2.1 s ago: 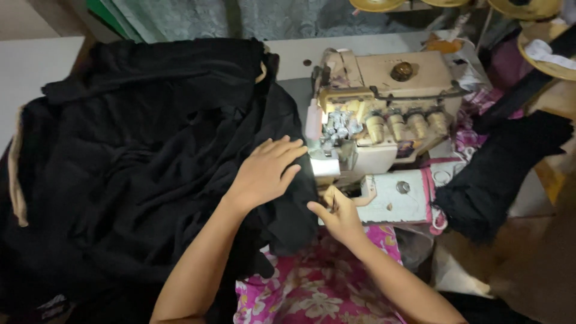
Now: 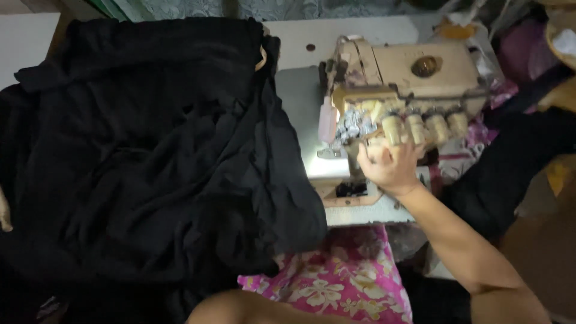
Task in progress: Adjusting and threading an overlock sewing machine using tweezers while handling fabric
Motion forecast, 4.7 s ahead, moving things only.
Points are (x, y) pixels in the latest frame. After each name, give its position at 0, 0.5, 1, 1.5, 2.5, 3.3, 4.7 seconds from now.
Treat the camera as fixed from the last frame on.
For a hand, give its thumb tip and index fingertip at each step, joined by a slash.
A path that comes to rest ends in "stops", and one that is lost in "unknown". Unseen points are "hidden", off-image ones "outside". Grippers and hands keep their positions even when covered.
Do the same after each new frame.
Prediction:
cream hinged sewing machine cover: (383, 162) (384, 186) (395, 185) stops
curved metal tweezers: hidden hidden hidden hidden (482, 128) (366, 153) (408, 181)
right hand: (361, 142)/(379, 132) (371, 214)/(381, 214) (468, 133)/(468, 130) (456, 136)/(451, 128) (492, 113)/(485, 115) (382, 164)/(382, 159) (422, 191)/(416, 193)

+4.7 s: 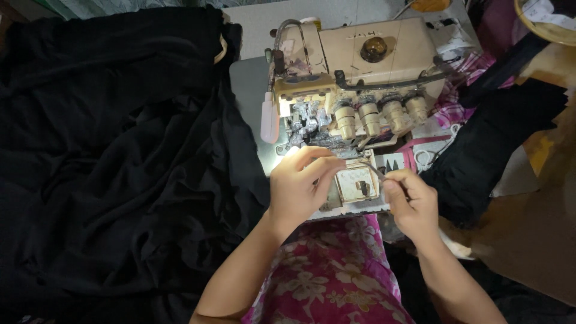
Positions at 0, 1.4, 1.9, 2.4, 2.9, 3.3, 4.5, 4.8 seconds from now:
curved metal tweezers: (374, 171) hidden (423, 202) (404, 186) (403, 193) (373, 180) (366, 180) (365, 180)
left hand: (339, 160)/(343, 165) (367, 208)/(354, 171) (365, 208)/(351, 171) (368, 211)/(366, 188) (360, 185)/(356, 184) (350, 173)/(346, 174) stops

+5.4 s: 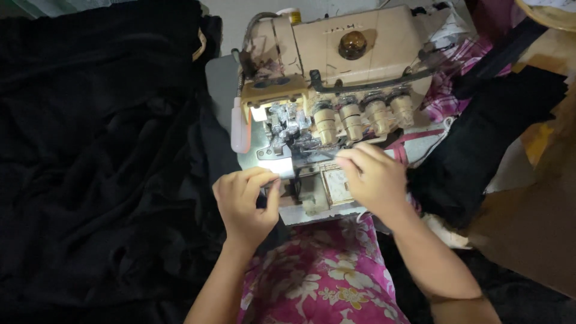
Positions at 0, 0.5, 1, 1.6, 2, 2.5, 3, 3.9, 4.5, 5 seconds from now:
curved metal tweezers: (328, 155) (312, 148) (311, 146) (308, 144) (309, 145) (308, 144) (309, 142) (310, 142) (311, 140) (299, 134)
left hand: (277, 178)/(274, 179) (274, 174)/(275, 179) (278, 174)/(275, 179) (279, 174)/(276, 179) (279, 174)/(276, 180) (278, 173)/(277, 179) (279, 173)/(276, 179) (279, 173)/(276, 179) (270, 164)/(263, 167) (265, 124)/(258, 118)
right hand: (337, 157)/(339, 159) (323, 152)/(329, 156) (327, 151)/(329, 149) (326, 154)/(331, 155) (327, 151)/(330, 152) (326, 150)/(332, 156) (326, 148)/(334, 157) (323, 150)/(329, 151) (316, 146)/(320, 149) (296, 138)/(298, 134)

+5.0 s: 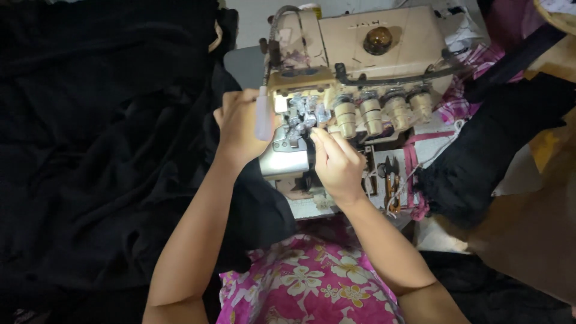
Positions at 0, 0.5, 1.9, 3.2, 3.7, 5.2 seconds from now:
black garment: (144, 162) (144, 162) (144, 162) (137, 164) (138, 168) (144, 146)
cream hinged sewing machine cover: (367, 176) (367, 176) (342, 157) (345, 145) stops
curved metal tweezers: (311, 130) (323, 137) (341, 145) hidden hidden hidden
left hand: (277, 119)/(270, 113) (258, 103)/(262, 107) (208, 189)/(207, 177) (245, 177)/(250, 151) (264, 183)/(268, 164) (270, 141)/(265, 131)
right hand: (308, 133)/(310, 129) (333, 147)/(334, 141) (329, 135)/(352, 139) (439, 78)/(445, 69) (296, 209)/(300, 194) (306, 188)/(312, 197)

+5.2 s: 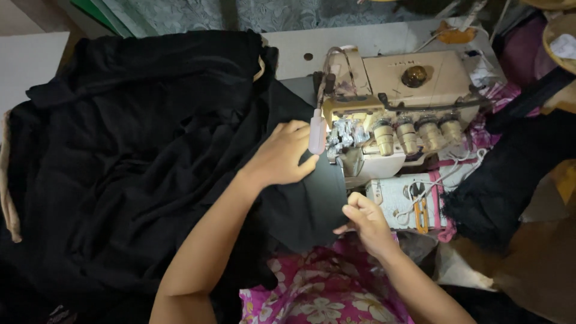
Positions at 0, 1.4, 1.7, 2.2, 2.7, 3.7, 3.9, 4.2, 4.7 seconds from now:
black garment: (198, 162) (196, 164) (194, 167) (193, 170) (190, 170) (189, 175) stops
left hand: (317, 161)/(312, 152) (306, 145)/(309, 125) (294, 124)/(297, 108) (276, 192)/(292, 186) (301, 213)/(325, 189) (316, 195)/(301, 160) (317, 196)/(306, 165) (295, 156)/(302, 141) (297, 167)/(289, 168)
right hand: (344, 207)/(349, 216) (333, 201)/(330, 201) (335, 195)/(332, 198) (337, 196)/(353, 199) (335, 194)/(361, 204) (413, 207)/(428, 194) (422, 210)/(417, 196) (416, 208)/(430, 200) (436, 215)/(440, 212)

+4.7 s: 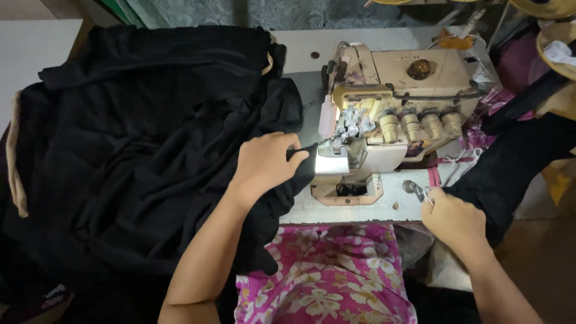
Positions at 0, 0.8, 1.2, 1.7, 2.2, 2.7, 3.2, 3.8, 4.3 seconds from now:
black garment: (198, 157) (196, 156) (198, 156) (199, 157) (195, 162) (190, 161) (190, 163) (187, 163) (185, 168)
orange-handled thread snips: (426, 195) (430, 189) (440, 194) (360, 171) (333, 159) (358, 177) (335, 162) (387, 187) (401, 192)
left hand: (302, 152)/(294, 153) (300, 153)/(296, 158) (300, 154)/(294, 159) (307, 166)/(304, 170) (301, 212)/(297, 217) (305, 143)/(301, 132) (306, 138)/(305, 143) (298, 218)/(297, 217) (271, 178)/(284, 155)
right hand: (432, 207)/(436, 205) (423, 195)/(436, 204) (428, 198)/(430, 169) (354, 179)/(363, 169) (334, 170)/(346, 165) (348, 182)/(358, 173) (318, 164)/(327, 161) (380, 188)/(385, 178) (383, 195)/(399, 178)

